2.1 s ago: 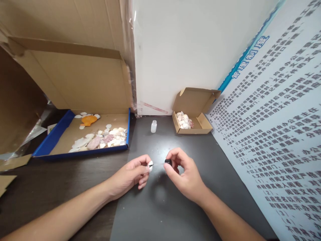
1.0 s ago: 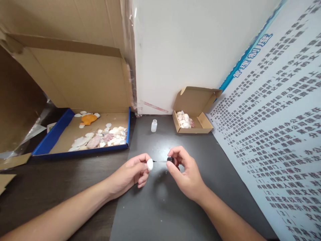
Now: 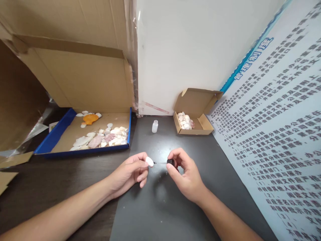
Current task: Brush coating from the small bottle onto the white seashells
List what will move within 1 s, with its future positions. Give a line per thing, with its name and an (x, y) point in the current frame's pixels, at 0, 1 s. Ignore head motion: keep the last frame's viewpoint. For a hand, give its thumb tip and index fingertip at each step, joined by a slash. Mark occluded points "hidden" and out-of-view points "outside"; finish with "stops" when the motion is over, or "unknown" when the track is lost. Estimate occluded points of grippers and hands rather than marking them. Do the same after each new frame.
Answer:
small white seashell: (149, 161) (113, 139)
left hand: (152, 164)/(147, 165) (112, 141)/(112, 140)

